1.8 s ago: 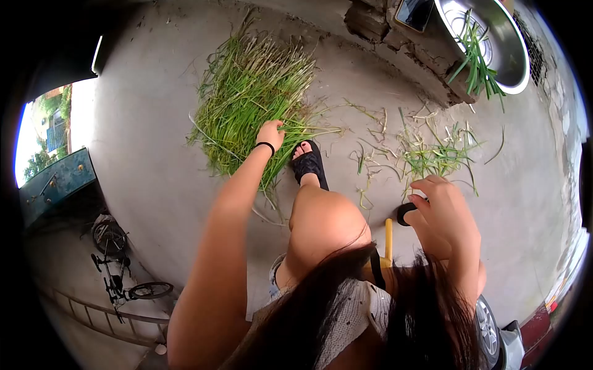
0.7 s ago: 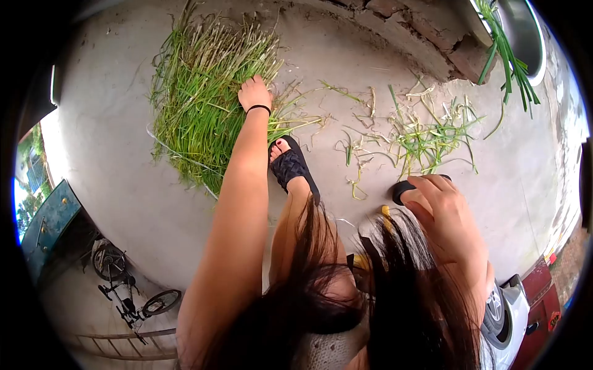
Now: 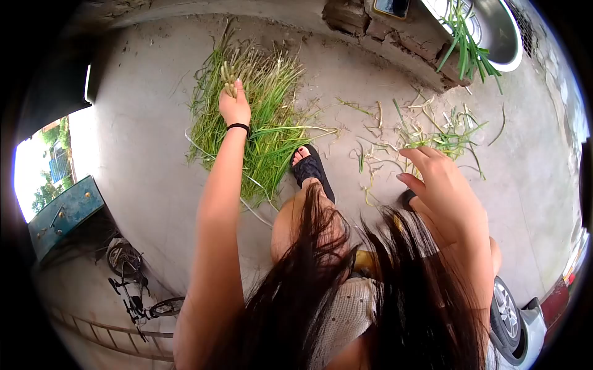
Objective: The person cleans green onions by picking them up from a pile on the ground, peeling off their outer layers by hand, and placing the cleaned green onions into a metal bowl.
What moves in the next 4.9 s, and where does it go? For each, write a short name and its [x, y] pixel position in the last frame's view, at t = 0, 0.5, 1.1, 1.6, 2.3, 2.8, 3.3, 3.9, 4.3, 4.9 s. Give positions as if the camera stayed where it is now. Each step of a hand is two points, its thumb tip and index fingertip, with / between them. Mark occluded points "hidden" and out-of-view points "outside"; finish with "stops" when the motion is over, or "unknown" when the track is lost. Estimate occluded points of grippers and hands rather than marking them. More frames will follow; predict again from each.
small bunch of green onions: [245, 113] [252, 152] [469, 205] [412, 183] [450, 240] stops
green onion with long leaves: hidden hidden [461, 180] [469, 185] [488, 186] [496, 190] [490, 202] [504, 204] stops
left hand: [239, 81]/[238, 88] [94, 36]/[197, 65] [490, 158]/[483, 142] [428, 140]/[408, 93] [489, 190]/[489, 172] [494, 195]/[491, 185] [498, 203]/[494, 198] [512, 207]/[507, 201] [510, 200]/[505, 197] [510, 201]/[506, 204]
right hand: [406, 176]/[410, 156] [447, 214]/[458, 176] [460, 189]/[458, 180] [473, 181]/[466, 178] [501, 178]/[492, 163] [509, 189]/[506, 179] [567, 189]/[566, 184] [523, 193]/[520, 187] [520, 188]/[516, 180] [520, 189]/[516, 181]

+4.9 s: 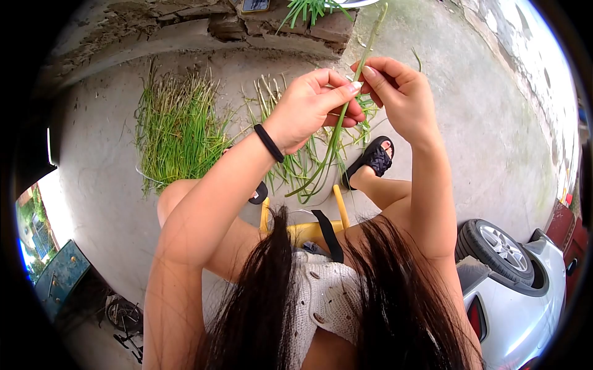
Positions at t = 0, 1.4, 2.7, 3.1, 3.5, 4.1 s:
green onion with long leaves: [348, 97] [347, 98] [341, 80] [343, 84] [345, 85] [347, 87]
left hand: [352, 86]/[355, 94] [352, 84]/[361, 94] [346, 80]/[346, 76] [346, 80]/[349, 79] [348, 80]/[354, 85] [346, 83]/[359, 92]
right hand: [366, 72]/[361, 69] [399, 45]/[387, 48] [357, 74]/[358, 75] [359, 74]/[357, 74] [366, 70]/[368, 69] [448, 55]/[447, 61]

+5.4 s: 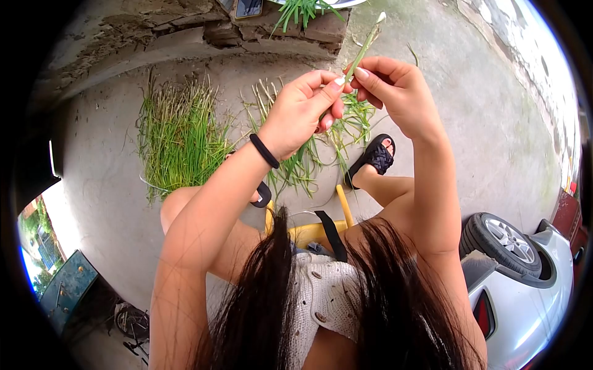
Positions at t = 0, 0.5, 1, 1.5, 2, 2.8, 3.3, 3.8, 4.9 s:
green onion with long leaves: [337, 89] [334, 93] [336, 98] [344, 105] [340, 98] [271, 69] [283, 77] [267, 68] [189, 75]
left hand: [340, 82]/[349, 92] [336, 77]/[347, 89] [339, 79]/[352, 100] [341, 97]/[347, 123] [337, 83]/[345, 111] [238, 18]/[255, 23] [245, 25]/[264, 32] [223, 23]/[241, 27] [145, 44]/[161, 35]
right hand: [358, 71]/[351, 70] [356, 69]/[352, 70] [367, 56]/[368, 55] [448, 41]/[448, 42] [363, 71]/[358, 64] [312, 83]/[303, 85] [283, 105]/[287, 101] [324, 87]/[314, 84] [356, 88]/[355, 64]

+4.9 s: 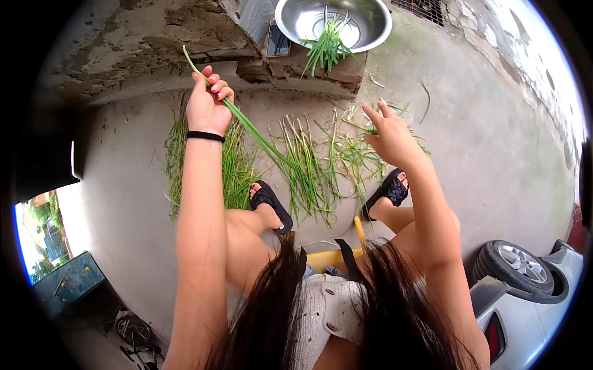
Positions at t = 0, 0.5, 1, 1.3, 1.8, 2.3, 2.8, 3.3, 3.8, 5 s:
green onion with long leaves: [232, 107] [323, 61] hidden hidden hidden hidden hidden hidden hidden hidden
slender green onion: [332, 155] [332, 155] [332, 155] [333, 158] [373, 139] [369, 129] [362, 136] [359, 148] [368, 143] [384, 158]
left hand: [195, 74]/[210, 69] [308, 15]/[297, 14] [360, 181]/[355, 174] [353, 167]/[353, 164] [370, 126]/[362, 120] [370, 117]/[375, 116] [365, 134]/[365, 129] [363, 143]/[365, 143] [372, 138]/[375, 138] [384, 158]/[389, 170]
right hand: [372, 127]/[371, 107] [406, 132]/[412, 117] [416, 156]/[415, 130] [411, 151]/[410, 127] [378, 157]/[390, 148] [382, 135]/[381, 133] [379, 118]/[382, 120] [480, 99]/[478, 103] [387, 122]/[385, 123] [464, 95]/[464, 94]

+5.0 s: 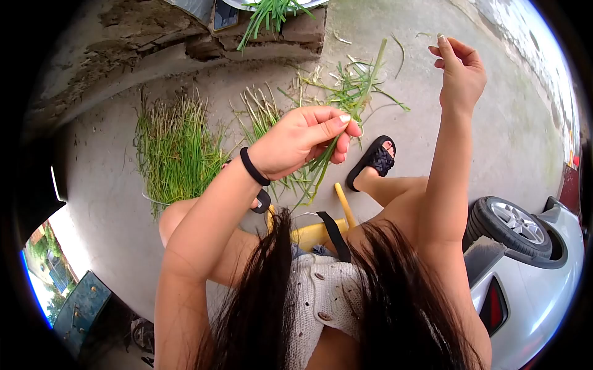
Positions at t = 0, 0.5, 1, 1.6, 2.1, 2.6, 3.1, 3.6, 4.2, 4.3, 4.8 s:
slender green onion: [348, 120] [344, 117] [334, 119] [297, 94] [279, 81] [288, 91] [296, 96] [298, 99] [307, 100] [308, 101] [300, 99]
left hand: [344, 121]/[354, 136] [341, 111]/[351, 129] [337, 101]/[352, 120] [293, 58]/[310, 69] [261, 48]/[283, 46] [297, 67]/[316, 74] [310, 80]/[327, 93] [318, 89]/[328, 95] [322, 91]/[330, 92] [324, 93]/[332, 94] [313, 90]/[325, 92]
right hand: [444, 38]/[444, 39] [397, 46]/[390, 50] [374, 66]/[373, 64] [410, 37]/[393, 38] [293, 113]/[302, 103] [382, 44]/[379, 47] [483, 52]/[480, 55] [359, 62]/[358, 53] [343, 90]/[339, 84] [345, 88]/[341, 82] [441, 39]/[439, 38]

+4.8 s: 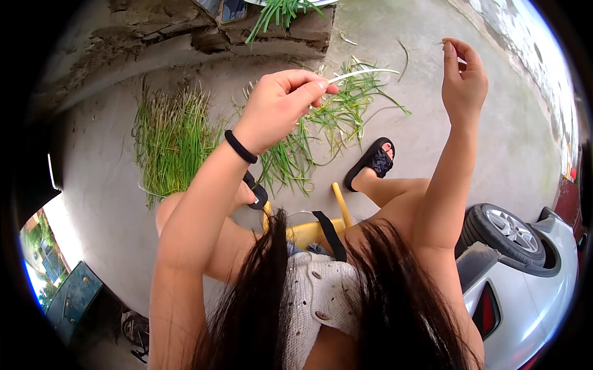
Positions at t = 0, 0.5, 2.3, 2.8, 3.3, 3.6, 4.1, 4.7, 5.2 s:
slender green onion: [313, 92] [292, 78] outside hidden hidden hidden hidden hidden hidden
green onion with dry outer skin: hidden hidden [305, 113] [305, 113] [307, 97] [327, 91] [460, 112] [385, 100] [392, 92]
left hand: [324, 86]/[334, 89] [287, 51]/[308, 53] outside [267, 106]/[263, 105] [309, 112]/[300, 107] [324, 106]/[320, 104] [358, 101]/[352, 94] [352, 107]/[349, 102] [365, 107]/[369, 107]
right hand: [450, 46]/[448, 45] [374, 55]/[367, 50] [352, 105]/[356, 74] [372, 111]/[383, 114] [362, 113]/[366, 103] [377, 107]/[385, 104] [376, 81]/[378, 81] [405, 66]/[411, 62] [368, 84]/[364, 84]

